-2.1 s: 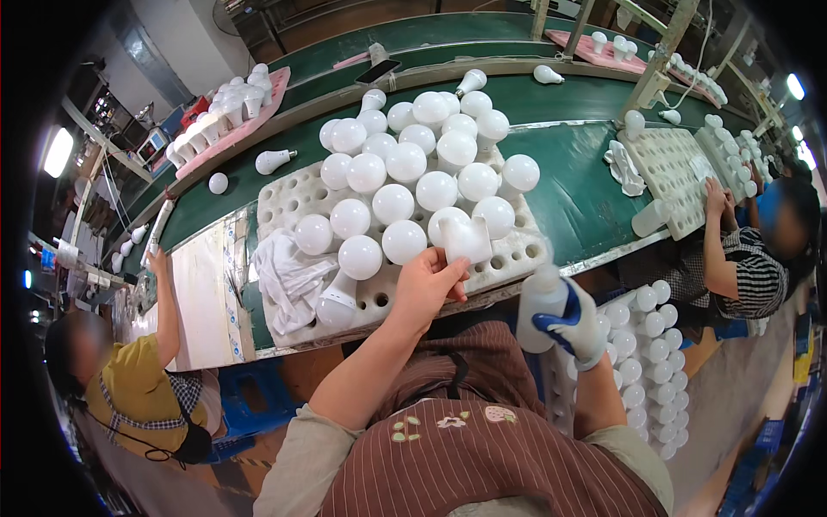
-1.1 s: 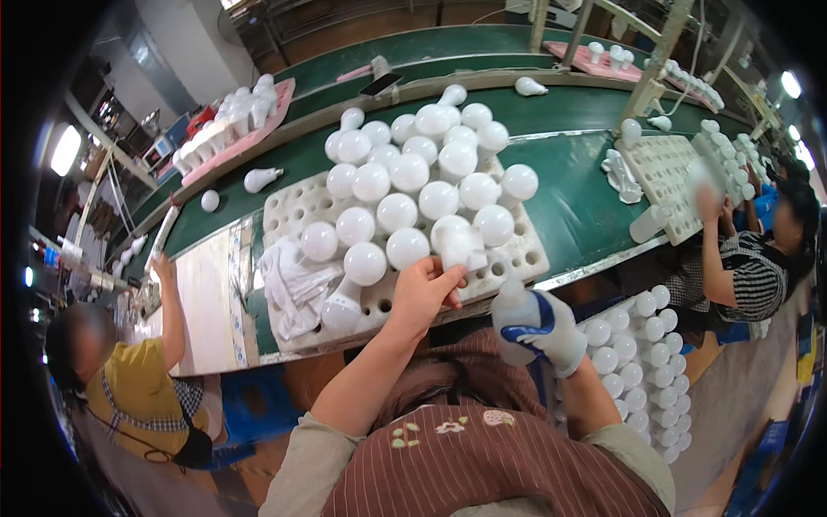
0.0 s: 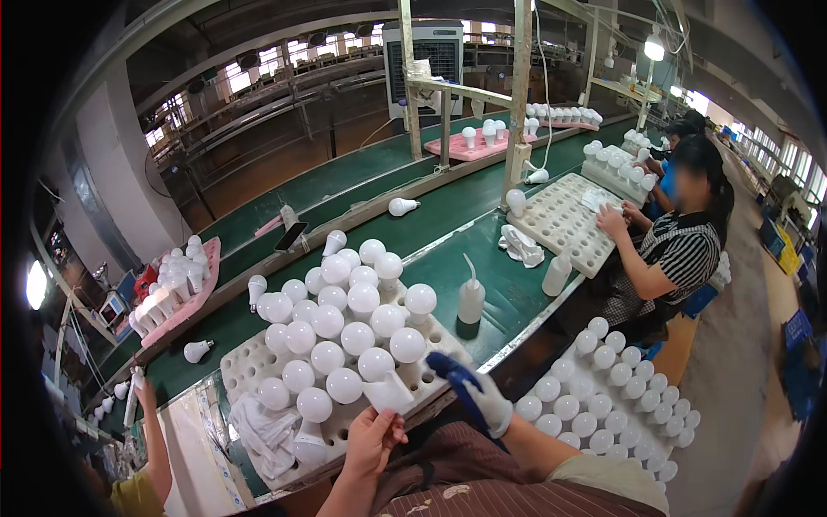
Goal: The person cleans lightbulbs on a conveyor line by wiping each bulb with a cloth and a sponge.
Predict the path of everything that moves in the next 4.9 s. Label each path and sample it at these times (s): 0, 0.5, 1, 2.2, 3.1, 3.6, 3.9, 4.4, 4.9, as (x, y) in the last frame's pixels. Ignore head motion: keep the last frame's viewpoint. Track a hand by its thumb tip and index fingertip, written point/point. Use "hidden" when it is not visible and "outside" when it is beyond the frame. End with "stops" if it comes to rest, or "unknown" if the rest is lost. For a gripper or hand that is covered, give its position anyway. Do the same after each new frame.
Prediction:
small white sponge: (388, 394) (383, 411) (381, 417) (386, 421) (373, 421) (354, 421) (387, 405) (379, 412) (366, 426)
white LED lightbulb: (310, 443) (310, 443) (310, 443) (363, 432) (361, 434) (359, 436) (364, 431) (364, 435) (360, 438)
left hand: (386, 409)/(393, 410) (393, 421)/(399, 421) (394, 425)/(398, 425) (380, 450)/(347, 425) (380, 453)/(336, 415) stops
right hand: (451, 382)/(440, 361) (401, 418)/(386, 400) (398, 427)/(383, 408) (409, 434)/(395, 410) (398, 431)/(382, 410) (390, 453)/(374, 435) (406, 414)/(392, 393) (401, 418)/(388, 398) (392, 438)/(374, 416)

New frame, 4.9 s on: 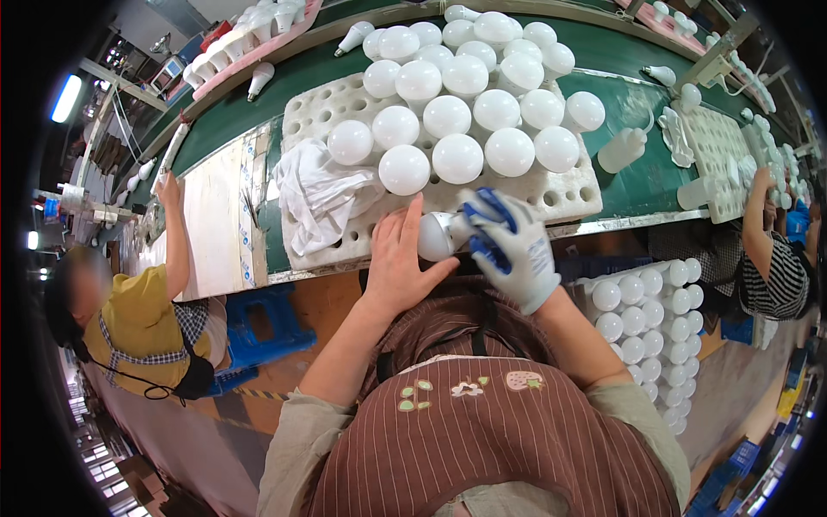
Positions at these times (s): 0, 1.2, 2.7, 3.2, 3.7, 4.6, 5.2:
small white sponge: (461, 225) (493, 201) (501, 115) stops
white cloth: (322, 193) (322, 193) (294, 196) (274, 223) (276, 256) (288, 116) (317, 137)
white LED lightbulb: (439, 235) (436, 237) (263, 255) (275, 247) (330, 263) (313, 238) (310, 244)
left hand: (445, 260)/(421, 198) (440, 270)/(408, 217) (252, 270)/(283, 246) (289, 241)/(281, 211) (305, 244)/(329, 208) (277, 237)/(341, 205) (330, 285)/(333, 210)
right hand: (477, 252)/(472, 214) (512, 222)/(496, 187) (310, 207)/(295, 179) (287, 224)/(283, 198) (294, 241)/(272, 220) (328, 152)/(314, 114) (350, 137)/(340, 109)

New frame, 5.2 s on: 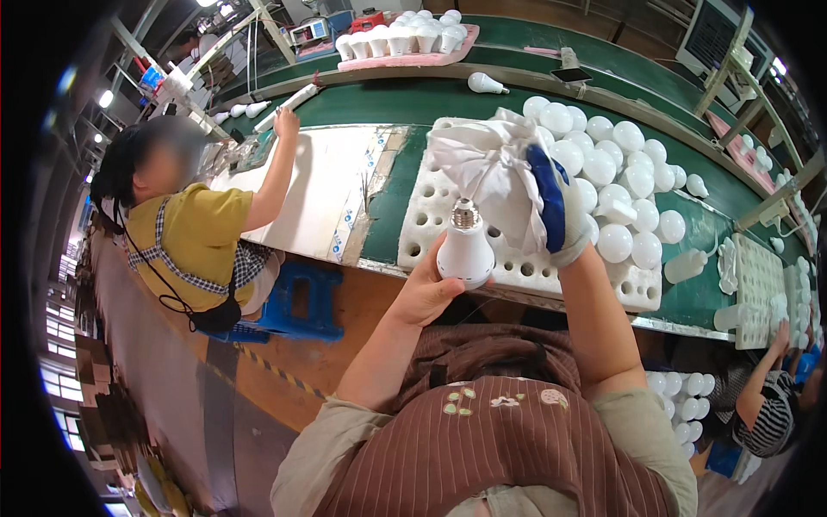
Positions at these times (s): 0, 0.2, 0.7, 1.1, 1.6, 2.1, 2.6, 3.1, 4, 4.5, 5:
white cloth: (491, 168) (491, 174) (461, 186) (473, 195) (484, 199) (487, 203) (487, 204) (489, 214) (497, 225) (497, 217) (499, 217)
white LED lightbulb: (465, 248) (458, 236) (454, 230) (467, 237) (464, 244) (468, 246) (469, 249) (468, 256) (472, 292) (465, 255) (471, 244)
left hand: (461, 288)/(470, 230) (459, 281)/(457, 216) (474, 260)/(439, 213) (479, 262)/(450, 207) (460, 255)/(456, 201) (463, 256)/(460, 202) (463, 258)/(462, 205) (461, 264)/(464, 210) (464, 285)/(472, 231) (463, 263)/(469, 213) (498, 281)/(467, 210)
right hand: (514, 180)/(511, 154) (510, 198)/(511, 167) (482, 251)/(481, 209) (492, 232)/(479, 208) (489, 241)/(489, 211) (495, 239)/(488, 214) (498, 241)/(491, 221) (494, 252)/(487, 225) (499, 271)/(491, 237) (494, 254)/(491, 223) (495, 263)/(493, 230)

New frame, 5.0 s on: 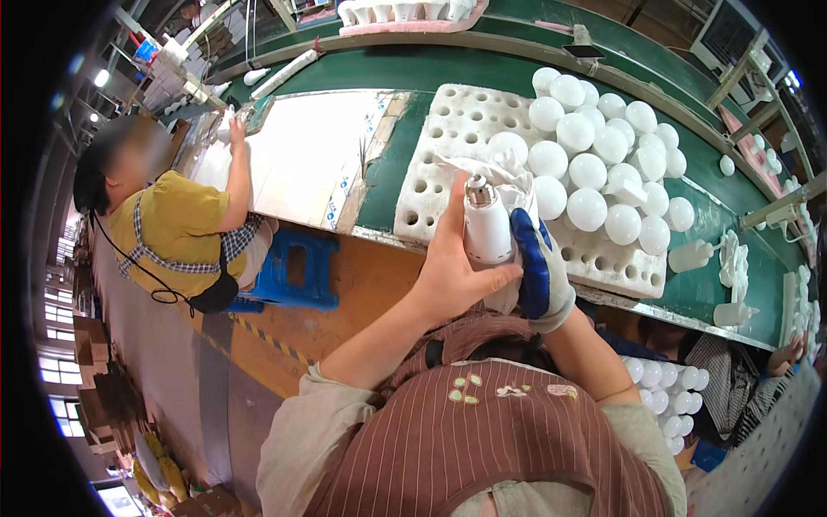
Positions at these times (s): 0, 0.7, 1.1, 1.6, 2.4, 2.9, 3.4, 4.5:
small white sponge: (628, 193) (628, 193) (628, 193) (628, 193) (628, 193) (623, 199) (556, 259) (574, 257)
white cloth: (508, 191) (470, 201) (481, 172) (475, 253) (433, 171) (474, 154) stops
white LED lightbulb: (487, 226) (505, 259) (495, 223) (456, 87) (465, 56) stops
white LED lightbulb: (507, 150) (507, 150) (507, 150) (507, 150) (492, 199) (482, 235) (535, 257) (546, 253)
left hand: (507, 262)/(477, 183) (501, 296)/(497, 227) (501, 265)/(479, 199) (473, 107)/(433, 90) (482, 224)/(466, 167) (471, 269)/(462, 205) (528, 281)/(533, 235) (525, 276)/(538, 232)
right hand: (503, 241)/(504, 206) (508, 215)/(511, 181) (521, 219)/(500, 199) (501, 262)/(496, 253) (470, 194)/(480, 136) (623, 209)/(632, 180) (547, 285)/(564, 259) (567, 281)/(580, 250)

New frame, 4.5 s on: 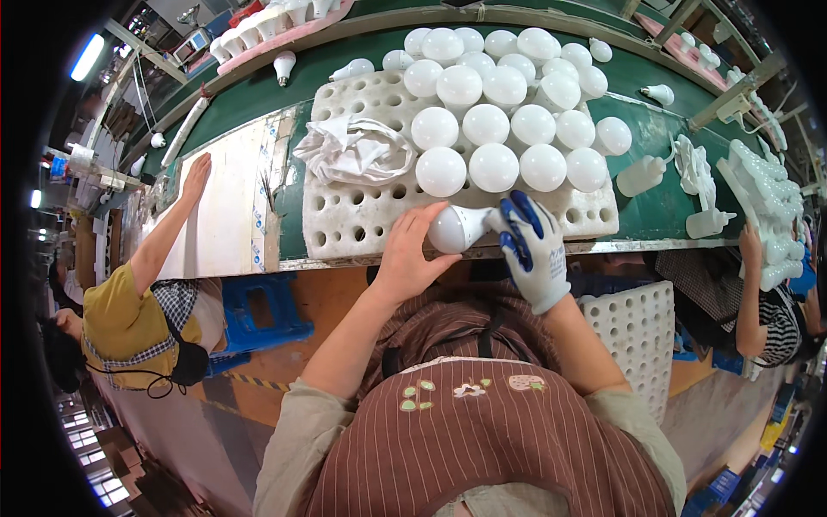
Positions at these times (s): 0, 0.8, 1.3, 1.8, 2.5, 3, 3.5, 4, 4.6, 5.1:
small white sponge: (496, 220) (504, 219) (498, 228) (479, 214) (529, 198) hidden hidden hidden hidden hidden
white cloth: (355, 150) (355, 150) (355, 150) (355, 150) (355, 150) (355, 150) (342, 154) (333, 170) (397, 147) (374, 223)
white LED lightbulb: (457, 227) (463, 226) (464, 229) (465, 231) (471, 227) (412, 210) (292, 230) (289, 238) (309, 253) (419, 263)
left hand: (452, 256)/(446, 205) (455, 256)/(450, 204) (459, 259)/(451, 205) (465, 257)/(458, 204) (429, 228)/(459, 223) (366, 215)/(440, 215) (288, 239)/(300, 223) (296, 226)/(294, 219) (351, 244)/(315, 193) (381, 214)/(423, 216)
right hand: (498, 248)/(501, 210) (506, 245)/(507, 210) (502, 257)/(505, 222) (492, 265)/(490, 228) (536, 222)/(523, 190) (526, 137)/(527, 117) (384, 155)/(370, 115) (345, 185)/(318, 155) (401, 174)/(383, 148) (365, 233)/(323, 198)

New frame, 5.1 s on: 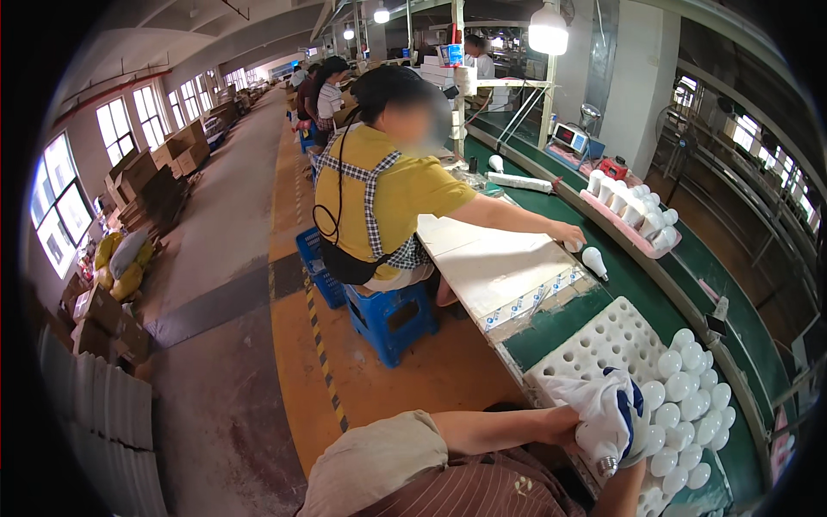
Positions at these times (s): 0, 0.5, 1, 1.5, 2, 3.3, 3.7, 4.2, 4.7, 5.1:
small white sponge: hidden hidden hidden hidden (676, 437) (676, 437) (676, 437) (676, 437) (668, 438) (642, 450)
white cloth: (598, 407) (640, 347) (648, 370) (647, 389) (610, 395) (568, 413) (568, 414) (597, 347) (610, 371) (610, 371)
white LED lightbulb: (600, 446) (628, 373) (621, 400) (617, 387) (605, 377) (682, 312) stops
white LED lightbulb: (689, 355) (689, 355) (689, 355) (689, 355) (689, 355) (684, 354) (684, 345) (643, 375) (588, 406) (603, 445)
left hand: (602, 407)/(608, 428) (603, 397)/(604, 360) (594, 415)/(602, 374) (583, 412)/(598, 342) (584, 358)/(590, 345) (680, 372)/(688, 337) (673, 365)/(689, 320) (583, 400)/(601, 348) (571, 402)/(579, 378) (583, 458)/(602, 428)
right hand: (607, 410)/(614, 377) (619, 392)/(633, 380) (646, 395)/(658, 380) (654, 403)/(659, 393) (613, 407)/(627, 393) (565, 424)/(588, 405) (574, 431)/(597, 412) (598, 374)/(627, 347) (661, 445)/(680, 429) (627, 469)/(650, 454)

